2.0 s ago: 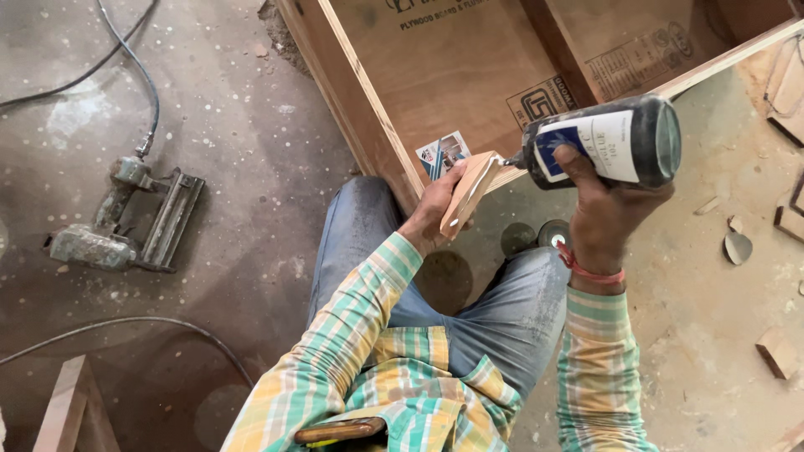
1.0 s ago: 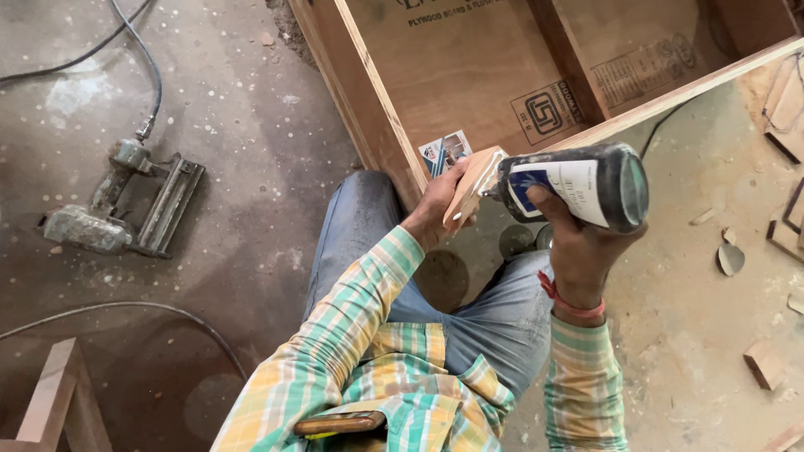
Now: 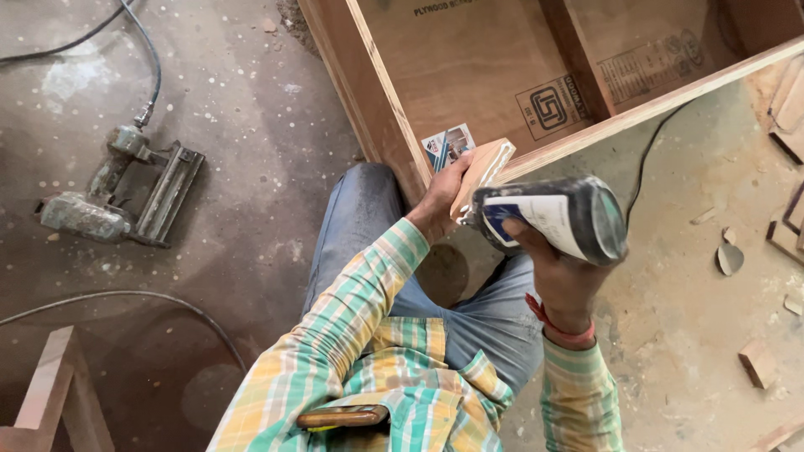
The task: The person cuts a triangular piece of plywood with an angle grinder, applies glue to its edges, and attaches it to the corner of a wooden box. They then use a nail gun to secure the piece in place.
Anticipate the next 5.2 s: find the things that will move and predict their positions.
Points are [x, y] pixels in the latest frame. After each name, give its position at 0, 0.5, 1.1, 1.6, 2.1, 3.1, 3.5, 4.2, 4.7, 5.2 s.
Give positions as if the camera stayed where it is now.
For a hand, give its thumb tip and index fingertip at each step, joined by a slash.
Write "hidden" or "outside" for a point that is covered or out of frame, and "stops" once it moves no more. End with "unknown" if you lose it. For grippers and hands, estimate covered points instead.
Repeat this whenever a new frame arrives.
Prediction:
black glue bottle with white and blue label: [548, 218] [560, 198] [564, 197] [614, 163] [613, 147] [550, 203] [533, 207] [582, 375] [580, 370] [576, 369]
triangular plywood piece: [479, 176] [479, 175] [480, 178] [481, 181] [480, 181] [471, 186] [462, 187] [458, 175] stops
left hand: [470, 145]/[499, 156] [470, 147]/[495, 163] [470, 149]/[494, 170] [473, 145]/[497, 167] [472, 148]/[495, 165] [470, 147]/[491, 173] stops
right hand: [506, 221]/[543, 201] [528, 205]/[582, 188] [526, 196]/[567, 177] [581, 159]/[637, 137] [579, 143]/[618, 131] [578, 189]/[564, 181] [564, 198]/[546, 187] [628, 395]/[612, 378] [622, 382]/[604, 368] [586, 379]/[570, 376]

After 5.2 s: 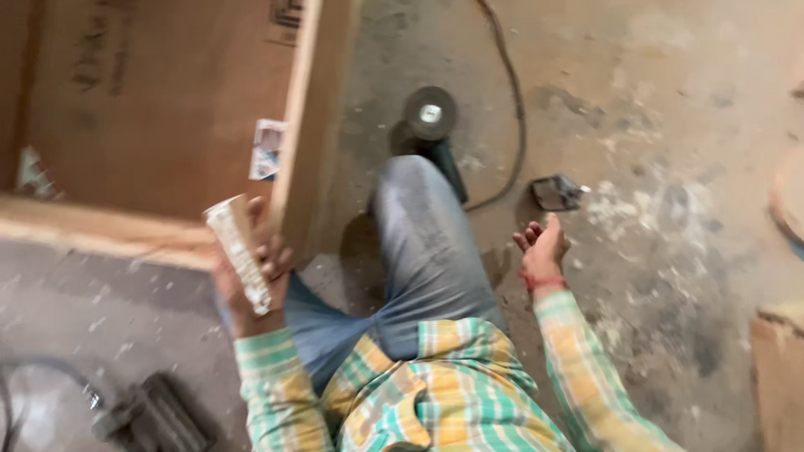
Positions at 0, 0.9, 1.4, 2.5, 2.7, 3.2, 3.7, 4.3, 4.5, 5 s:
triangular plywood piece: [239, 251] [288, 249] [286, 247] [283, 254] [280, 257] [286, 271] [290, 278] [288, 287] stops
left hand: [214, 230]/[258, 203] [241, 243]/[272, 220] [241, 244]/[276, 230] [236, 250]/[265, 230] [234, 255]/[265, 233] [237, 262]/[271, 242] [244, 266]/[277, 243] [244, 271]/[281, 255] stops
right hand: [558, 206]/[548, 213] [303, 291]/[233, 310] [311, 316]/[266, 328] [314, 355]/[260, 384] [314, 356]/[262, 391] [299, 331]/[244, 349] [285, 291]/[219, 312] [288, 279]/[234, 281] [289, 283]/[234, 280] [303, 296]/[252, 295]

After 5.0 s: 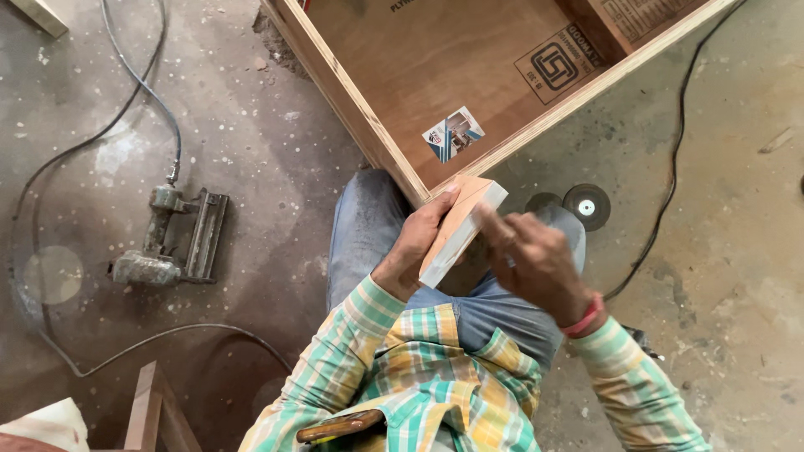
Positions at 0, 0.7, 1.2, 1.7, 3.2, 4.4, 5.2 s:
triangular plywood piece: [461, 223] [462, 221] [459, 218] [456, 219] [375, 211] [455, 120] [442, 149]
left hand: [451, 185]/[476, 202] [445, 187]/[472, 192] [442, 181]/[468, 194] [441, 182]/[468, 199] [346, 176]/[380, 178] [457, 128]/[465, 95] [450, 146]/[475, 129]
right hand: [493, 239]/[483, 207] [471, 270]/[448, 241] [466, 271]/[450, 246] [503, 213]/[502, 180] [437, 228]/[438, 182] [512, 91]/[510, 74] [530, 74]/[550, 56]

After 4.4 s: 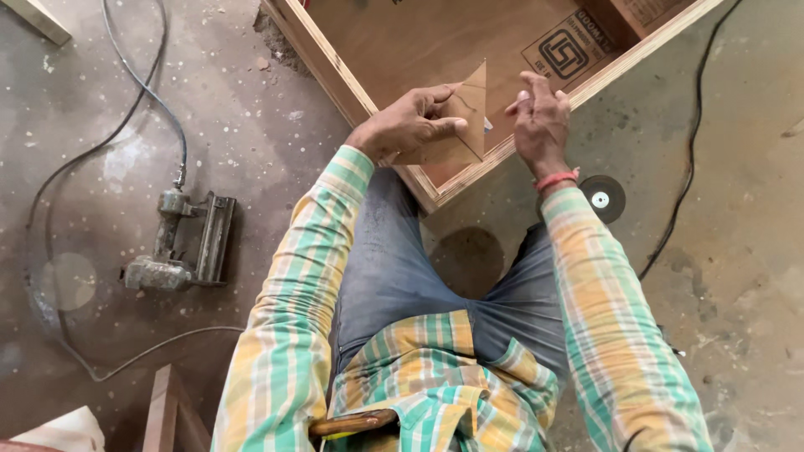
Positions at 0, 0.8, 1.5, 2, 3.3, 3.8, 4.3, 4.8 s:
triangular plywood piece: [462, 116] [449, 145] [452, 161] [454, 163] [461, 160] [464, 163] [463, 162] [461, 169]
left hand: [465, 124]/[472, 89] [458, 142]/[483, 124] [457, 158]/[469, 142] [455, 160]/[468, 147] [439, 206]/[458, 132] [440, 221]/[458, 128] [435, 217]/[460, 131] [433, 219]/[459, 134]
right hand: [522, 83]/[519, 64] [541, 64]/[561, 44] [537, 72]/[529, 80] [529, 74]/[528, 76] [525, 76]/[522, 74] [523, 61]/[520, 66] [491, 102]/[492, 128] [476, 164]/[473, 154]

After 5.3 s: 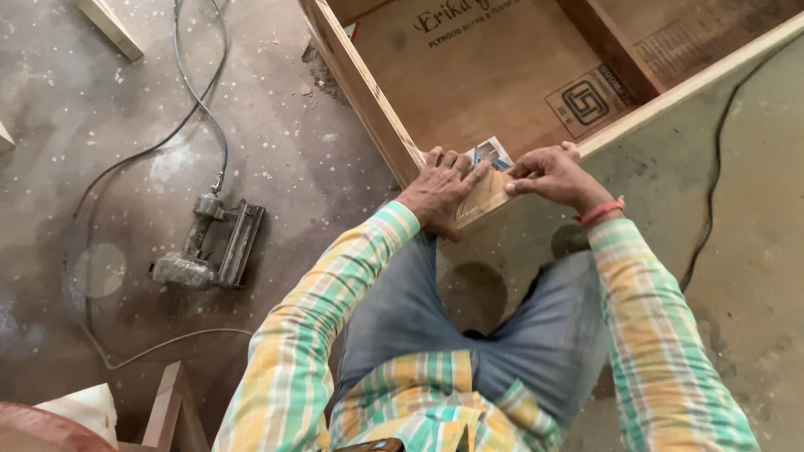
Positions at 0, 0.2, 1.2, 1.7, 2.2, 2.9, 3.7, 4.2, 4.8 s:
gray pneumatic nail gun: [210, 245] [210, 245] [210, 245] [209, 244] [302, 234] [350, 221] [510, 290] [502, 277] [500, 276]
right hand: [501, 191]/[503, 184] [504, 188]/[508, 177] [434, 286]/[433, 266] [208, 282]/[189, 246] [266, 244]/[289, 237] [390, 204]/[412, 187] [492, 319]/[479, 299] [482, 302]/[476, 276] [539, 202]/[547, 188]

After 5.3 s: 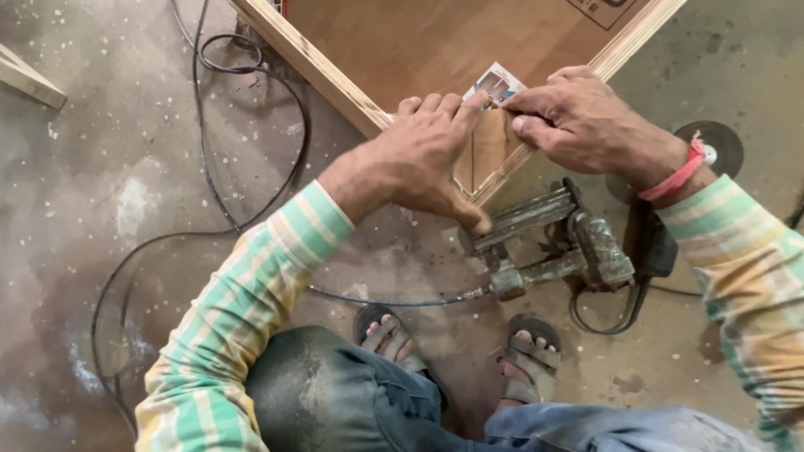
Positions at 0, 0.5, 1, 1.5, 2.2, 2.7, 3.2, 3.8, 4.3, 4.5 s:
triangular plywood piece: [482, 148] [467, 142] [466, 141] [466, 142] [472, 141] [486, 140] [481, 140] [488, 141] [483, 143] [481, 144]
left hand: [483, 222]/[477, 95] [407, 129]/[402, 116] [405, 129]/[394, 122] [402, 133]/[392, 125] [454, 176]/[419, 138] [498, 180]/[470, 133] [472, 197]/[455, 131] [501, 213]/[466, 122] [474, 241]/[475, 95] [480, 222]/[469, 101]

